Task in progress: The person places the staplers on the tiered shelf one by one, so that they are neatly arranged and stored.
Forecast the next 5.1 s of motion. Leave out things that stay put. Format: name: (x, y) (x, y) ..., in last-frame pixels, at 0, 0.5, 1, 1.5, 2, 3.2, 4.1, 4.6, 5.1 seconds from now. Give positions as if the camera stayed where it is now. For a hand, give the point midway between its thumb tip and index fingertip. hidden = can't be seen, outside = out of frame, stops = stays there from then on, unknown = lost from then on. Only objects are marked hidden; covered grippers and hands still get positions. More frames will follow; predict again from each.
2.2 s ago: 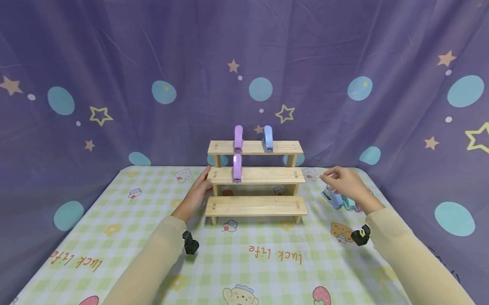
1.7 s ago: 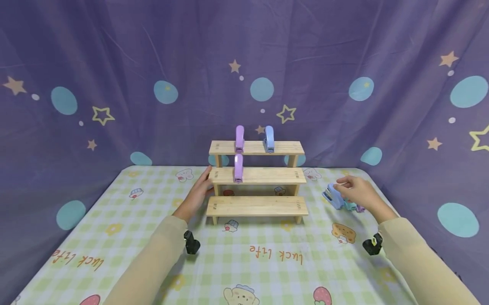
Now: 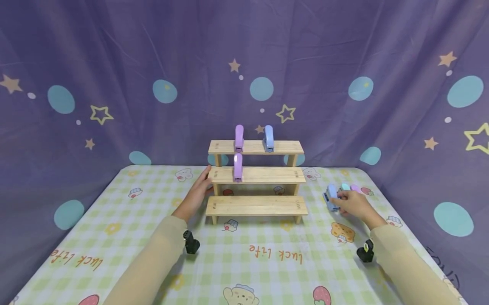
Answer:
light blue stapler: (332, 197) (331, 197) (332, 197) (333, 193) (330, 183) (294, 170) (272, 168) stops
right hand: (327, 200) (327, 201) (328, 201) (329, 194) (327, 184) (291, 172) (268, 172) stops

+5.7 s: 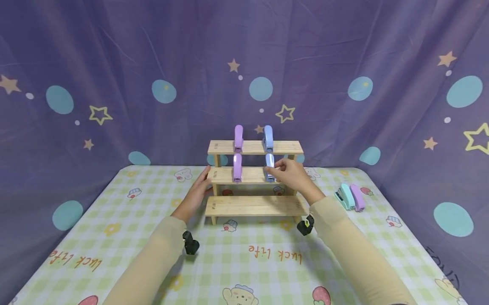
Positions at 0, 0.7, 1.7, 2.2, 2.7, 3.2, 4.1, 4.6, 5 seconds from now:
right hand: (264, 169) (278, 169) (320, 176) (337, 186) (341, 191) (341, 193) (336, 202) stops

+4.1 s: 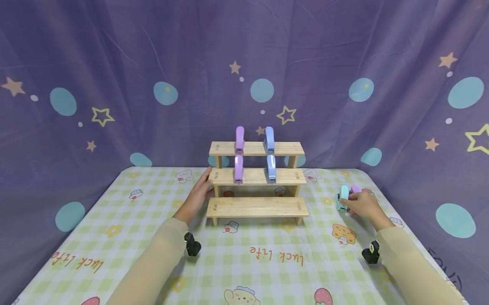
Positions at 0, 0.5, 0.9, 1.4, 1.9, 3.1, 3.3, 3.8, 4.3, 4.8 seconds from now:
mint green stapler: (343, 198) (342, 199) (341, 200) (340, 196) (329, 196) (277, 204) (268, 203) (247, 202) (240, 202) (238, 202)
right hand: (338, 203) (339, 206) (339, 205) (337, 198) (328, 199) (276, 207) (267, 207) (244, 206) (236, 206) (233, 205)

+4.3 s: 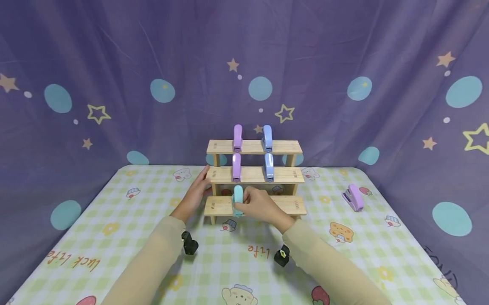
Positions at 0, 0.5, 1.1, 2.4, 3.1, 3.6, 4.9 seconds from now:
right hand: (234, 205) (231, 203) (230, 202) (249, 199) (280, 195) (311, 188) (351, 192)

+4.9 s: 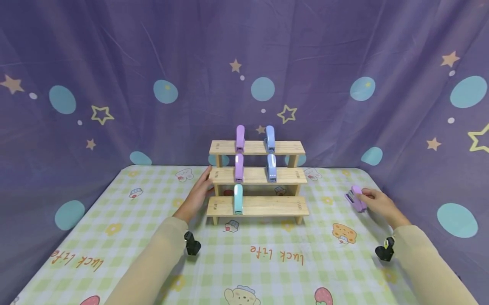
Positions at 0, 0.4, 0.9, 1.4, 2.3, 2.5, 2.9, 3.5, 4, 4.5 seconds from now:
purple stapler: (356, 198) (355, 198) (355, 200) (351, 197) (313, 196) (303, 198) (286, 200) (275, 200) stops
right hand: (354, 193) (351, 197) (351, 198) (346, 193) (309, 194) (300, 195) (283, 198) (270, 199) stops

